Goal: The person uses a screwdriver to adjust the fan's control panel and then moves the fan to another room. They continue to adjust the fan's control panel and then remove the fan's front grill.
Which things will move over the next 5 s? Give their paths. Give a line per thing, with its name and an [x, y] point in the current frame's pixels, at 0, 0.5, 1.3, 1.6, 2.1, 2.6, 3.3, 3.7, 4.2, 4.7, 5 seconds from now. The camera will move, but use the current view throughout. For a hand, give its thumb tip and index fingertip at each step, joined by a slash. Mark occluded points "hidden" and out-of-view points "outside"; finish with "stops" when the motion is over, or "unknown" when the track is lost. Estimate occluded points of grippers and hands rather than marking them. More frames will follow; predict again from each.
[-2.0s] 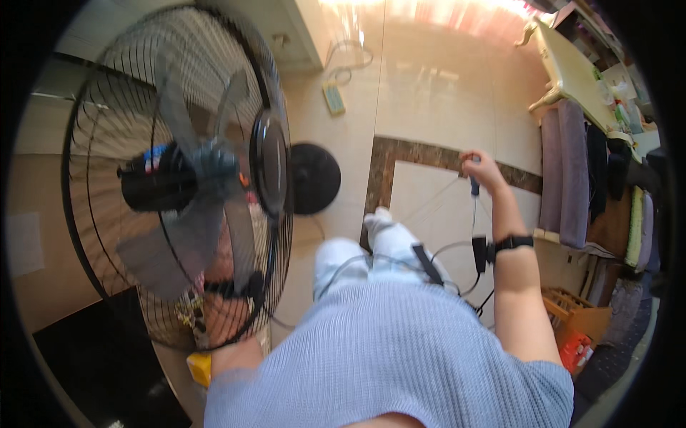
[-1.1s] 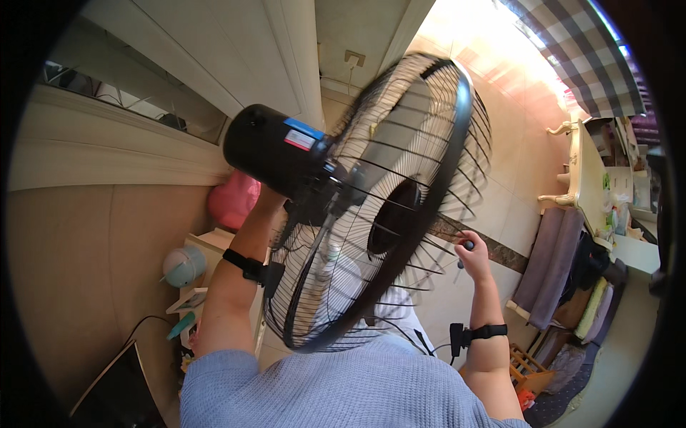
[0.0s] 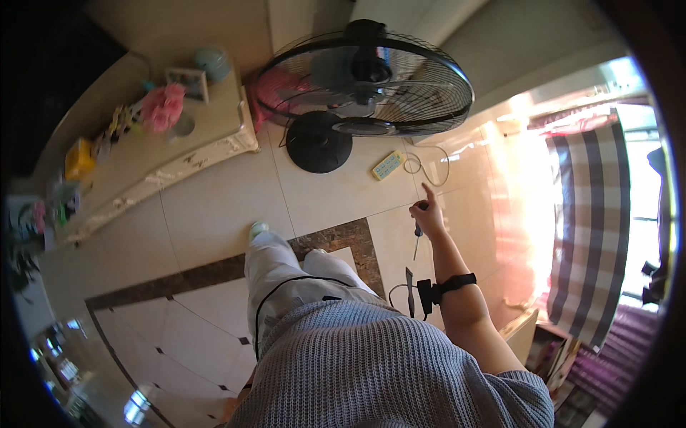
blue-handled screwdriver: [418, 228] [369, 237] [349, 317] [277, 312] [153, 372] [127, 423] [95, 395] [85, 372] [77, 352] [74, 328] [79, 317]
left hand: [242, 339]/[246, 342] [245, 356]/[248, 356] [226, 402]/[224, 400] [223, 415]/[222, 410] [196, 427]/[193, 425] outside [112, 419]/[112, 417] [123, 426]/[125, 426] [84, 392]/[85, 392] [71, 369]/[72, 368] [72, 365]/[73, 365]
right hand: [412, 208]/[423, 185] [362, 234]/[359, 213] [334, 295]/[334, 293] [258, 297]/[255, 287] [134, 369]/[132, 364] [116, 413]/[116, 411] [99, 395]/[101, 396] [89, 372]/[90, 374] [84, 355]/[85, 354] [83, 333]/[83, 333] [89, 321]/[89, 322]

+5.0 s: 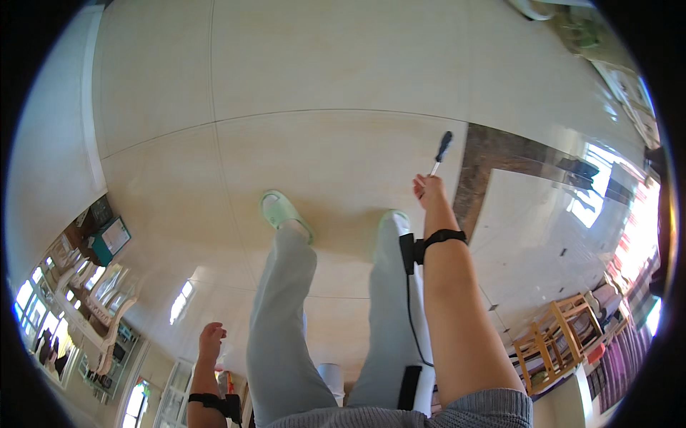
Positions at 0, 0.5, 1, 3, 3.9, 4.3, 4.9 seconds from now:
blue-handled screwdriver: [439, 158] [397, 129] [397, 129] hidden hidden hidden hidden
left hand: [221, 332]/[222, 328] [223, 299]/[226, 292] [78, 147]/[85, 143] unknown
right hand: [428, 175]/[422, 176] [420, 178]/[417, 181] [477, 76]/[477, 85] unknown

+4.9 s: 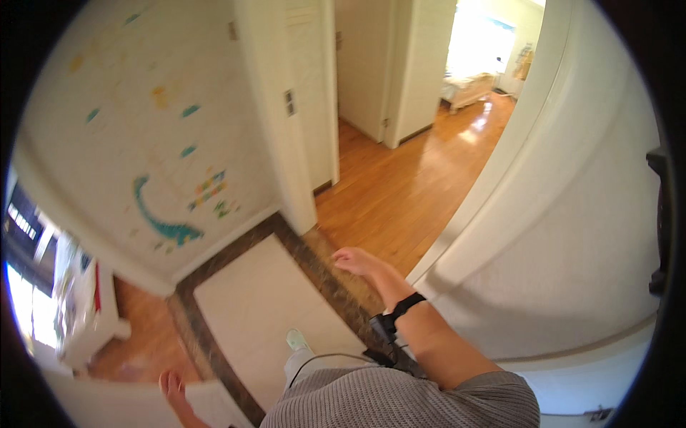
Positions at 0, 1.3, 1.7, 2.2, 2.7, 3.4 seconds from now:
left hand: [170, 372]/[169, 368] [408, 92]/[409, 92] [441, 85]/[442, 85] [475, 79]/[475, 80] [476, 73]/[476, 74] [499, 71]/[500, 72]
right hand: [339, 266]/[338, 259] [476, 169]/[476, 173] [498, 153]/[497, 154] [516, 131]/[516, 135] [518, 117]/[518, 119] [526, 110]/[525, 111]

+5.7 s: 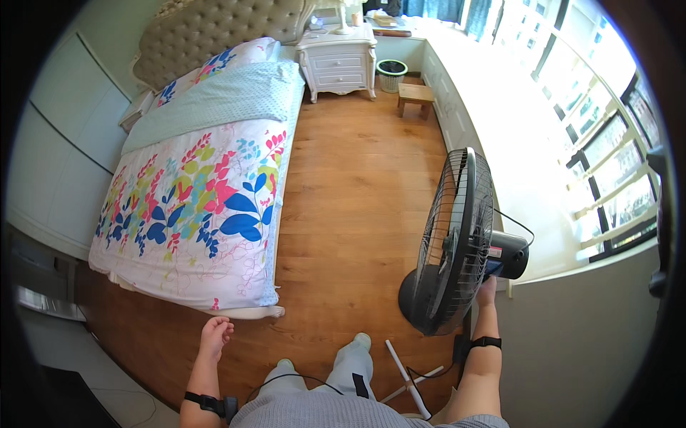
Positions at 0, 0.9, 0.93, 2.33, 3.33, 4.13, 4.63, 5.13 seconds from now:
black pedestal fan with gray blades and long cord: [472, 251] [215, 274] [204, 275] [84, 266] [69, 273] [69, 293] [70, 304] [67, 311]
left hand: [225, 323]/[227, 321] [157, 399]/[157, 396] [152, 396]/[153, 394] [81, 340]/[82, 340] [76, 340]/[77, 340] [86, 332]/[87, 332] [87, 328]/[87, 328] [97, 350]/[98, 351]
right hand: [469, 279]/[476, 272] [204, 341]/[197, 317] [193, 342]/[186, 319] [74, 281]/[75, 274] [65, 280]/[64, 275] [69, 290]/[67, 287] [67, 293]/[65, 291] [64, 301]/[63, 299]

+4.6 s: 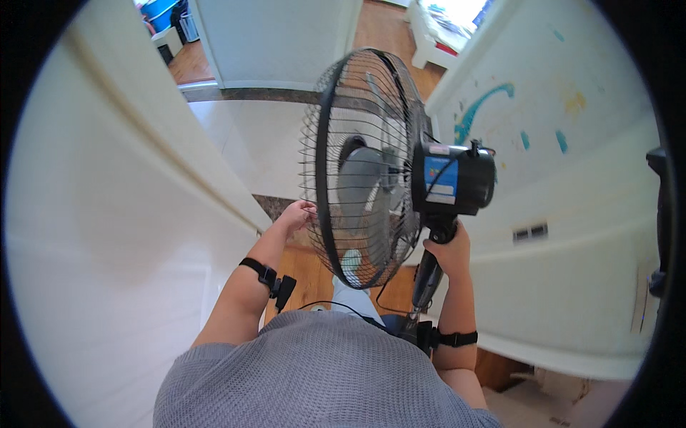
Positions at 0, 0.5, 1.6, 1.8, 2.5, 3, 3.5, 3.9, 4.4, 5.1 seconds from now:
black pedestal fan with gray blades and long cord: [402, 180] [372, 165] outside outside hidden hidden outside hidden hidden [619, 372]
left hand: [307, 210]/[309, 210] [223, 237]/[225, 236] outside outside outside outside outside [560, 424]/[555, 425] [570, 424]/[563, 426] [578, 327]/[576, 330]
right hand: [426, 247]/[440, 229] [400, 236]/[418, 214] outside outside unknown

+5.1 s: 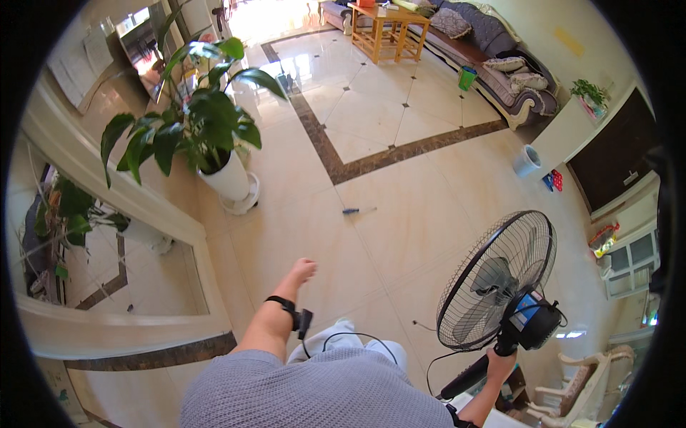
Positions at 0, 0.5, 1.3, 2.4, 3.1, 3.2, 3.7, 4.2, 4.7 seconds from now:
black pedestal fan with gray blades and long cord: [509, 300] [478, 285] [444, 280] [413, 279] [437, 285] [437, 283] [443, 245] [424, 217] [410, 207]
left hand: [315, 268]/[317, 266] [378, 330]/[376, 324] [426, 324]/[421, 319] [470, 333]/[469, 332] [444, 410]/[429, 413] [427, 415]/[414, 419] [421, 413]/[413, 421] outside outside
right hand: [492, 350]/[508, 343] [481, 331]/[494, 321] [461, 295]/[466, 284] [435, 280]/[432, 268] [458, 267]/[451, 260] [460, 265]/[453, 258] [466, 244]/[462, 237] [449, 224]/[446, 216] [426, 228]/[423, 217]

